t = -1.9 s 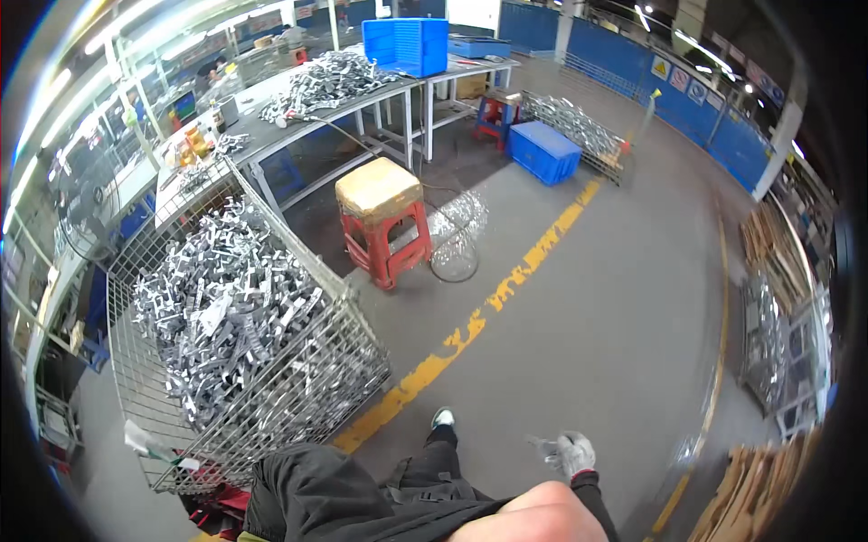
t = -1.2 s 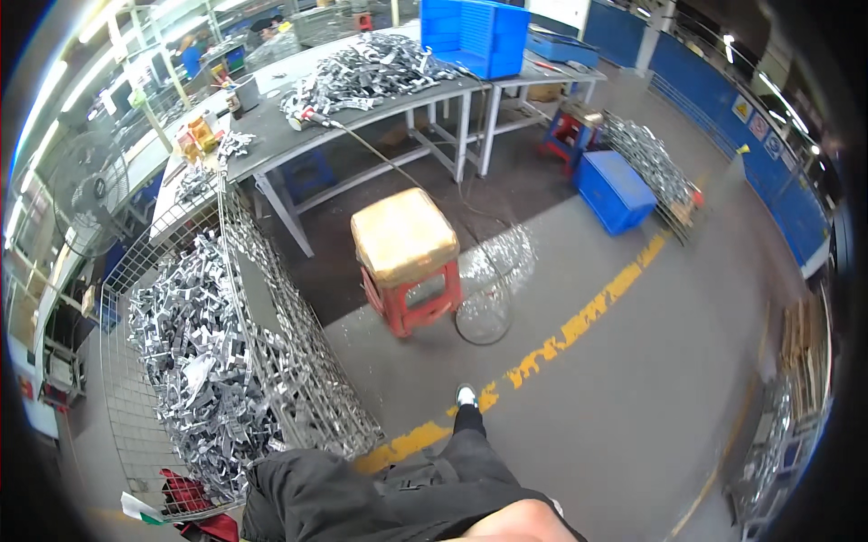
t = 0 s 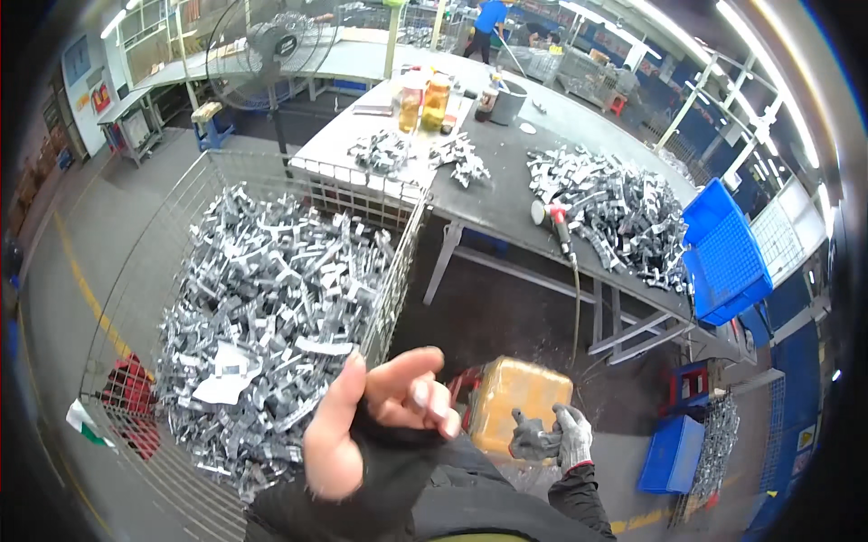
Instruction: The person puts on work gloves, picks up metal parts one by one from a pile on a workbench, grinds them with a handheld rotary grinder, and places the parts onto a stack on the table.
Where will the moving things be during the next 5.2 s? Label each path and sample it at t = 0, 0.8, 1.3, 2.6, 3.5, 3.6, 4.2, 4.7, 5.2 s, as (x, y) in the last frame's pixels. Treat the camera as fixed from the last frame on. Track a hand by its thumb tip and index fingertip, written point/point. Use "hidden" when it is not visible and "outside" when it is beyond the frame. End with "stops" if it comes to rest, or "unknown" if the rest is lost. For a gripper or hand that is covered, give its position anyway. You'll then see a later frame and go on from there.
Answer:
left hand: (335, 361)/(424, 380) (435, 296)/(435, 302) (455, 345)/(455, 351) (499, 255)/(500, 257) (515, 231)/(529, 230) (520, 229)/(530, 231) (512, 220)/(519, 217) (557, 245)/(559, 230) (550, 228)/(543, 235)
right hand: (559, 411)/(556, 408) (558, 270)/(570, 265) (570, 264)/(578, 271) (589, 228)/(583, 229) (592, 228)/(593, 224) (587, 224)/(588, 222) (526, 225)/(517, 227) (530, 235)/(526, 224) (526, 235)/(527, 230)

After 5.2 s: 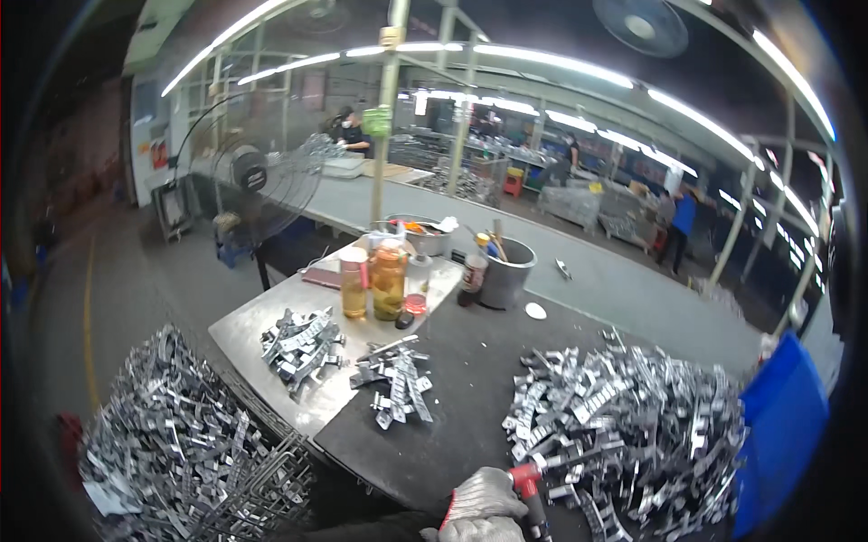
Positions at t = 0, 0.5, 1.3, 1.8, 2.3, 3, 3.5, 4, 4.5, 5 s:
red rotary grinder with yellow disc: (526, 480) hidden hidden hidden hidden hidden (523, 477) (522, 474) (515, 475) (506, 481)
left hand: (518, 496)/(508, 501) (493, 348)/(551, 395) (457, 336)/(488, 335) (475, 281)/(481, 262) (462, 305)/(469, 298) (461, 316)/(465, 316) (481, 372)/(499, 395) (489, 440)/(491, 433) (523, 352)/(537, 345) (510, 349)/(518, 329)
right hand: (436, 536)/(444, 527) (511, 453)/(504, 438) (458, 361)/(463, 351) (460, 293)/(467, 273) (420, 342)/(421, 343) (452, 365)/(454, 366) (513, 512)/(540, 499) (517, 501)/(547, 482) (515, 505)/(540, 483) (504, 511)/(525, 495)

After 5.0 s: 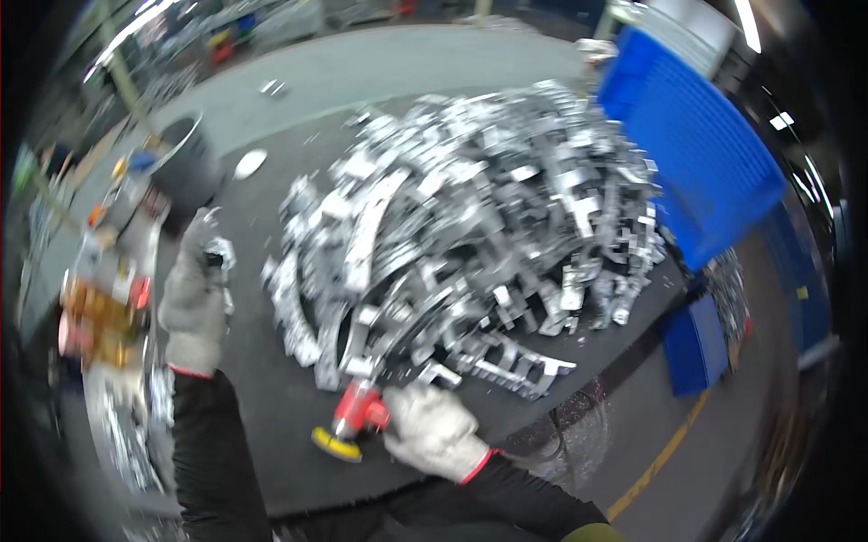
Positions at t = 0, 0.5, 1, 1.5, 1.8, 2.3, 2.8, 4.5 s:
red rotary grinder with yellow disc: (355, 411) (426, 456) (442, 463) (441, 510) (388, 498) (412, 518) (424, 517) (439, 494)
curved metal bracket: (221, 264) (304, 422) (353, 481) (368, 485) (366, 491) (366, 484) (366, 483) (377, 501)
left hand: (215, 266)/(208, 232) (288, 465)/(272, 434) (336, 519)/(344, 491) (340, 522)/(355, 520) (341, 523)/(354, 497) (338, 521)/(352, 499) (337, 521)/(352, 498) (343, 495)/(355, 474)
right hand: (392, 432)/(394, 398) (439, 476)/(435, 435) (438, 495)/(435, 446) (445, 532)/(433, 483) (399, 524)/(376, 465) (419, 537)/(400, 485) outside/(418, 495) (452, 516)/(443, 469)

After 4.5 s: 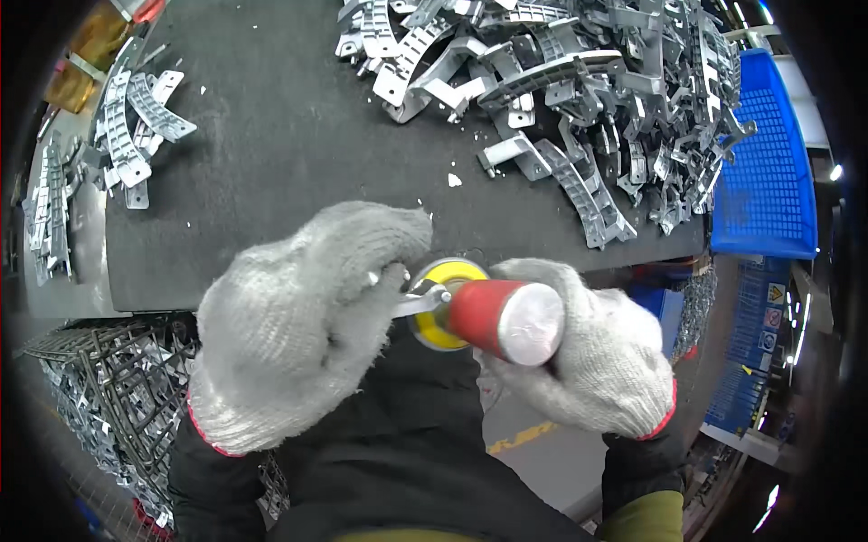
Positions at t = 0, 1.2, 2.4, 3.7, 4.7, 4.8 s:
red rotary grinder with yellow disc: (491, 317) (461, 348) (457, 233) (442, 320) (343, 356) (355, 365)
curved metal bracket: (414, 298) (278, 279) (173, 57) stops
curved metal bracket: hidden hidden (357, 25) (342, 288) (353, 277) (349, 280)
left hand: (363, 268)/(399, 233) (221, 196)/(256, 201) outside (294, 342)/(317, 319) (305, 332)/(323, 324) (308, 338)/(325, 323)
right hand: (495, 361)/(515, 277) (477, 383)/(493, 273) (457, 270)/(451, 235) (440, 370)/(461, 272) (375, 400)/(338, 294) (382, 404)/(352, 298)

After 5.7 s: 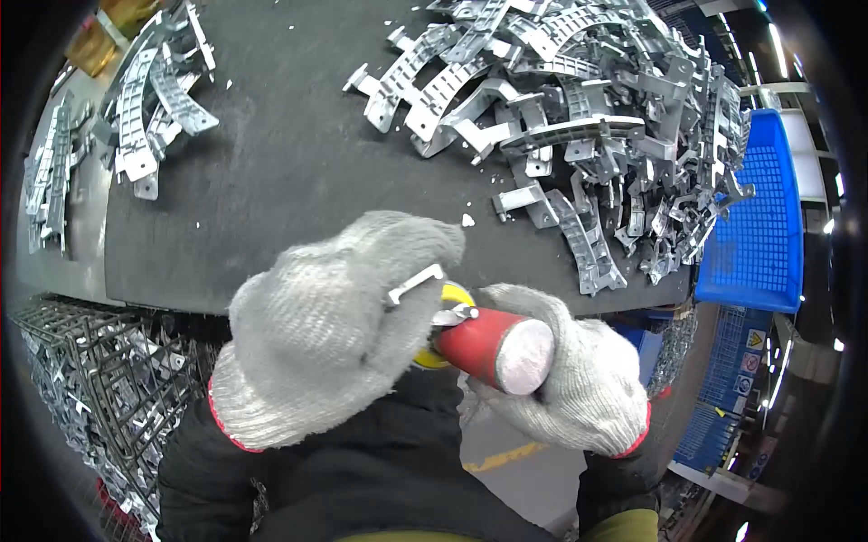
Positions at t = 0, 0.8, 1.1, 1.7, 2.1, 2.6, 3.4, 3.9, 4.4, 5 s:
red rotary grinder with yellow disc: (488, 344) (550, 374) (525, 365) (508, 282) (508, 260) (513, 236) (518, 315) (476, 255) (506, 255) (497, 252)
curved metal bracket: (434, 301) (363, 241) (295, 268) (206, 1) (231, 7) (253, 12) stops
curved metal bracket: (400, 76) (400, 76) (400, 76) (400, 76) (400, 76) (400, 76) (400, 76) (400, 76) (433, 42) (370, 119)
left hand: (408, 279)/(436, 250) (378, 226)/(383, 198) (262, 189)/(293, 191) (234, 1)/(226, 3) outside (256, 362)/(250, 358) (286, 317)/(281, 318) (253, 350)/(246, 335) (384, 41)/(379, 44) (302, 399)/(298, 379)
right hand: (478, 380)/(506, 288) (528, 422)/(575, 342) (491, 407)/(540, 323) (485, 321)/(525, 255) (503, 290)/(507, 252) (508, 275)/(500, 230) (494, 339)/(499, 290) (468, 295)/(469, 255) (501, 290)/(494, 257) (488, 294)/(484, 253)

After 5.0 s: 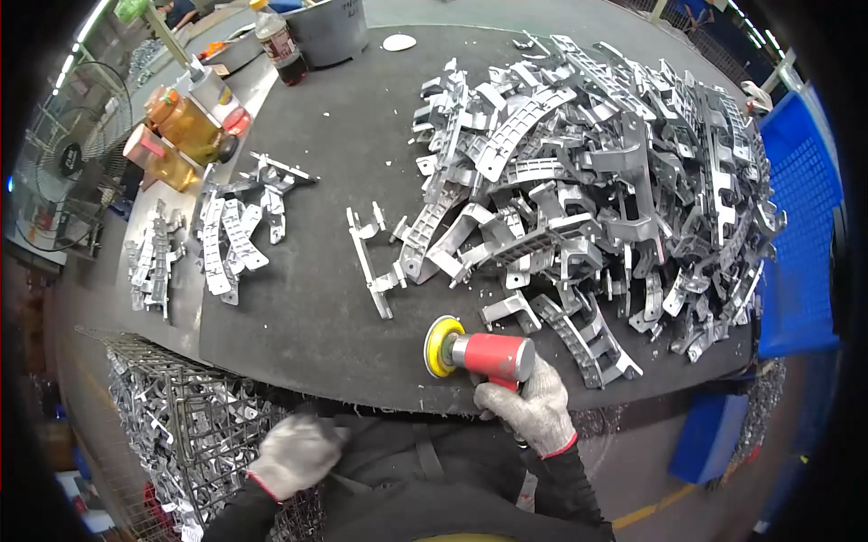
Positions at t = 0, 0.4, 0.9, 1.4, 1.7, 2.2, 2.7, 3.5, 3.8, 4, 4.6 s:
red rotary grinder with yellow disc: (488, 355) (485, 356) (499, 352) (498, 347) (498, 349) (506, 355) (552, 414) (452, 440) (431, 450) (392, 436) (528, 469)
curved metal bracket: (369, 262) (369, 262) (369, 262) (369, 262) (369, 262) (369, 262) (410, 383) (411, 394) (418, 392) (417, 387) (424, 414)
left hand: (335, 455)/(337, 441) (368, 249)/(326, 217) (389, 320)/(382, 271) (449, 437)/(466, 418) (419, 440)/(425, 429) (406, 388)/(392, 344) (370, 414)/(384, 394) (377, 419)/(397, 405) (379, 419)/(400, 401) (377, 415)/(397, 400) (394, 399)/(403, 372)
right hand: (475, 391)/(480, 356) (477, 395)/(485, 360) (484, 388)/(492, 349) (485, 387)/(494, 348) (486, 389)/(497, 345) (493, 391)/(501, 352) (528, 451)/(559, 391) (456, 474)/(465, 393) (437, 484)/(434, 400) (411, 472)/(396, 388) (515, 501)/(535, 434)

